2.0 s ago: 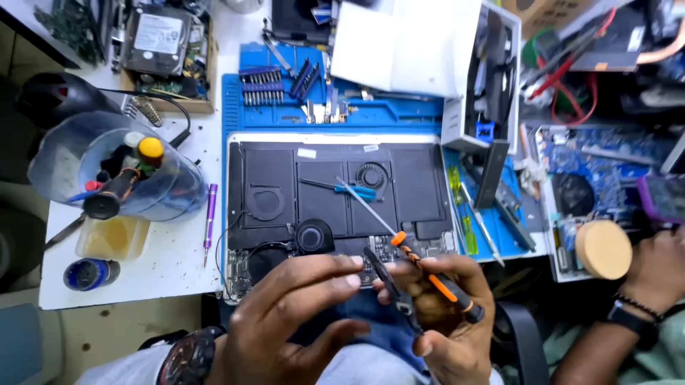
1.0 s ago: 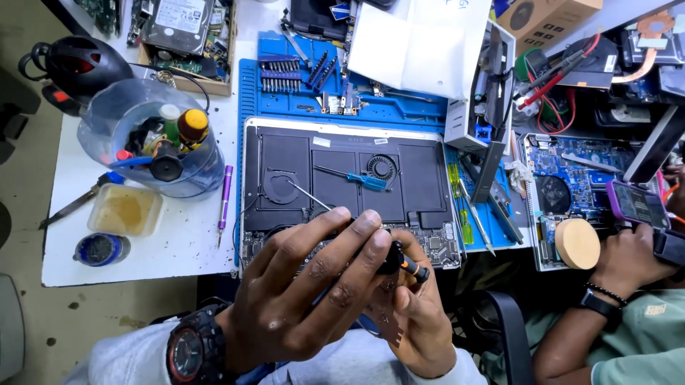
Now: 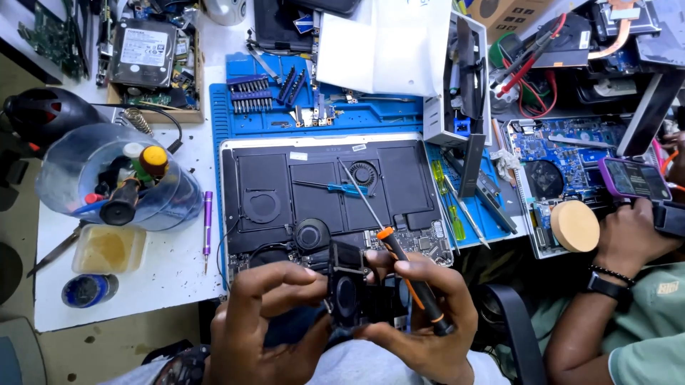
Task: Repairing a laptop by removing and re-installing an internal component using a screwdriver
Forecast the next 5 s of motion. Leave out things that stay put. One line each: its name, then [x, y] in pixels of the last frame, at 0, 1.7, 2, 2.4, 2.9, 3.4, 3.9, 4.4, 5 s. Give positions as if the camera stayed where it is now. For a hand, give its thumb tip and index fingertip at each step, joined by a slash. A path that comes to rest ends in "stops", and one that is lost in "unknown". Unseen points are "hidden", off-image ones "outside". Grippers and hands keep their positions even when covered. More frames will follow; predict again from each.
orange and black screwdriver: [405, 267] [534, 273] [651, 333] [493, 297] [460, 307] [436, 311] [400, 284] [398, 279] [382, 281]
black and copper heatsink assembly: [359, 294] hidden [342, 238] [363, 244] [360, 246] [351, 249] [348, 244] [347, 247] [343, 250]
right hand: [364, 333]/[402, 266] [534, 310]/[542, 300] [627, 358]/[602, 305] [520, 328]/[515, 303] [471, 316]/[472, 296] [442, 320]/[496, 309] [403, 289]/[460, 307] [392, 274]/[427, 261] [380, 277]/[429, 291]

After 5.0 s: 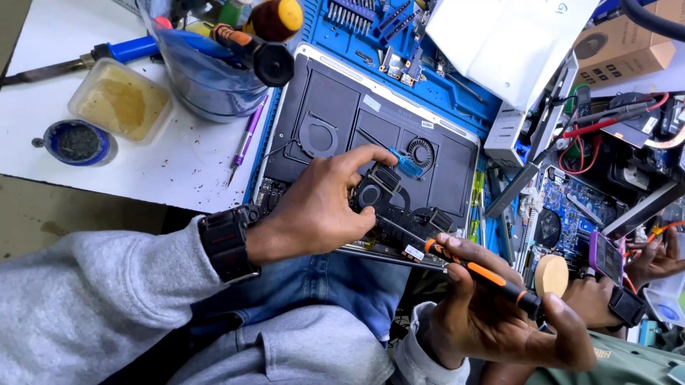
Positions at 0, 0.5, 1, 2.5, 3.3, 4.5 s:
orange and black screwdriver: [466, 265] [452, 264] [450, 255] [450, 252] [451, 245] [466, 253]
right hand: [457, 259]/[535, 297] [432, 264]/[513, 300] [415, 240]/[510, 287] [410, 247]/[511, 286] [427, 235]/[517, 273] [423, 251]/[522, 280]

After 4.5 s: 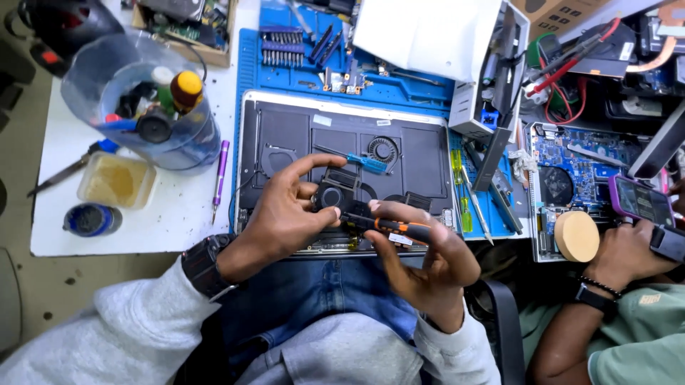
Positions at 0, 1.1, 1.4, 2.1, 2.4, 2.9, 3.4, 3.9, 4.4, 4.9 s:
orange and black screwdriver: [398, 227] [534, 269] [530, 267] [516, 258] [515, 258] [511, 256] [500, 251] [481, 295] [483, 269] [457, 233]
black and copper heatsink assembly: [367, 209] [388, 211] [400, 217] [410, 214] [412, 215] [408, 214] [407, 214] [400, 226] [395, 221] [305, 203]
left hand: [336, 211]/[348, 163] [356, 214]/[346, 163] [363, 222]/[352, 174] [351, 194]/[350, 163] [345, 192]/[355, 165] [342, 191]/[351, 164] [341, 187]/[348, 160] [312, 195]/[327, 178] [322, 231]/[333, 199] [186, 227]/[193, 204]
right hand: [373, 236]/[435, 237] [500, 257]/[624, 266] [498, 261]/[602, 256] [490, 250]/[564, 249] [489, 252]/[557, 253] [485, 248]/[556, 244] [473, 254]/[555, 230] [446, 262]/[461, 241] [450, 225]/[460, 220] [422, 198]/[406, 183]

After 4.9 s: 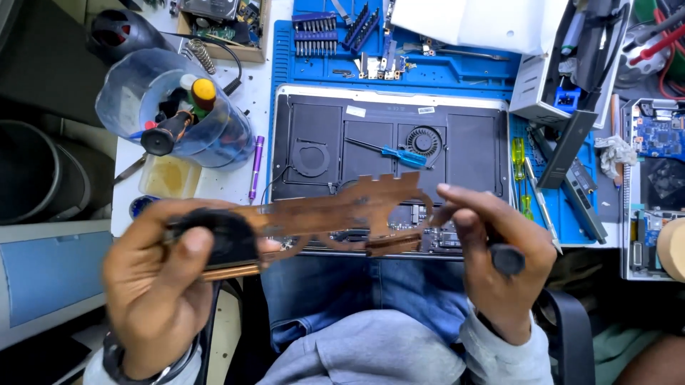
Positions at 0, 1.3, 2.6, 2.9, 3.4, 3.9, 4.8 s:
orange and black screwdriver: [503, 257] hidden [608, 276] [602, 275] [593, 288] [567, 297] [572, 297]
black and copper heatsink assembly: [310, 222] [259, 230] [376, 216] [379, 215] [400, 216] stops
small black cooling fan: hidden [353, 190] [550, 255] [547, 254] [527, 254] [500, 238] [453, 211]
left hand: [199, 241]/[209, 216] [140, 226]/[153, 208] [358, 254]/[338, 182] [345, 241]/[343, 188] [422, 293]/[446, 228] [611, 311]/[639, 271] [442, 230]/[465, 186]
right hand: [459, 211]/[444, 190] [386, 207]/[355, 186] [580, 249]/[575, 240] [569, 251]/[567, 219] [548, 263]/[552, 238] [522, 276]/[534, 259] [520, 271]/[522, 261]

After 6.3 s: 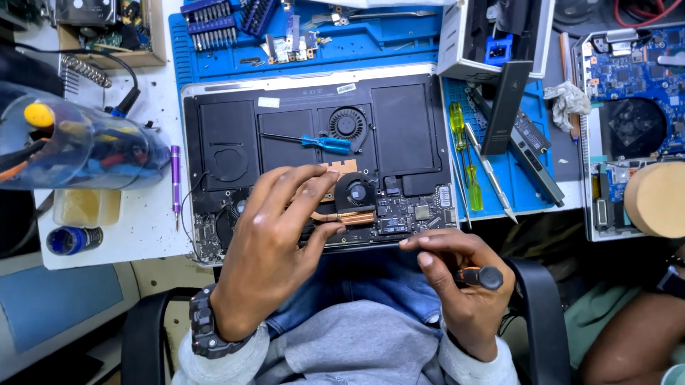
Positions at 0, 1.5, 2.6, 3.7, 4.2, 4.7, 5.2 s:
orange and black screwdriver: [473, 277] [472, 213] [464, 144] [463, 155] stops
black and copper heatsink assembly: [319, 203] [294, 196] [294, 196] [297, 201] stops
small black cooling fan: [355, 191] [343, 184] [343, 184] [349, 189] stops
left hand: [338, 225]/[334, 172] [379, 223]/[364, 186] [387, 226]/[387, 227] [341, 202]/[328, 159] [344, 216]/[327, 163] [350, 219]/[329, 159] [340, 224]/[320, 151]
right hand: [423, 253]/[426, 244] [439, 179]/[444, 174] [463, 145]/[457, 146] [350, 210]/[356, 186] [357, 200]/[352, 176] [358, 193]/[353, 173] [345, 194]/[340, 163]

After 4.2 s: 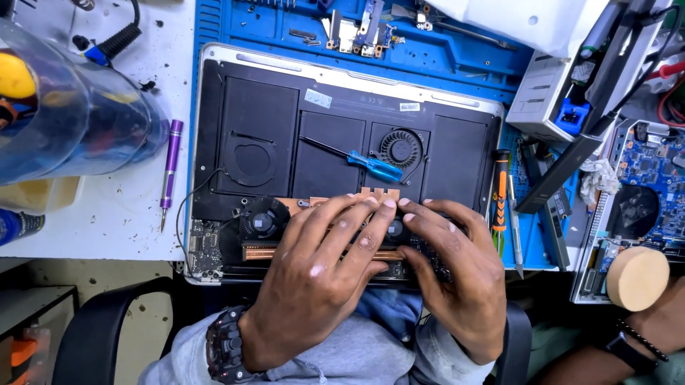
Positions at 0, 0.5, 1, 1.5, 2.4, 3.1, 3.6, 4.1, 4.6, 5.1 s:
black and copper heatsink assembly: [326, 227] [331, 226] [327, 227] [323, 229] [335, 241] [329, 298] [336, 267] [381, 230] [394, 214] [390, 215]
small black cooling fan: [394, 228] [396, 227] [393, 227] [390, 227] hidden [412, 306] [418, 282] [454, 244] [465, 217] [458, 214]
left hand: [388, 260]/[391, 203] [389, 260]/[391, 196] [376, 262]/[387, 187] [375, 256]/[381, 188] [365, 270]/[385, 242] [376, 333]/[370, 353] [396, 322]/[385, 313] [444, 260]/[429, 255] [470, 252]/[463, 238] [459, 243]/[452, 229]
right hand: [407, 245]/[410, 219] [415, 242]/[412, 217] [399, 238]/[397, 200] [391, 234]/[394, 202] [408, 262]/[441, 230] [424, 352]/[420, 338] [430, 339]/[419, 310] [478, 288]/[457, 267] [490, 248]/[468, 240] [485, 251]/[468, 235]

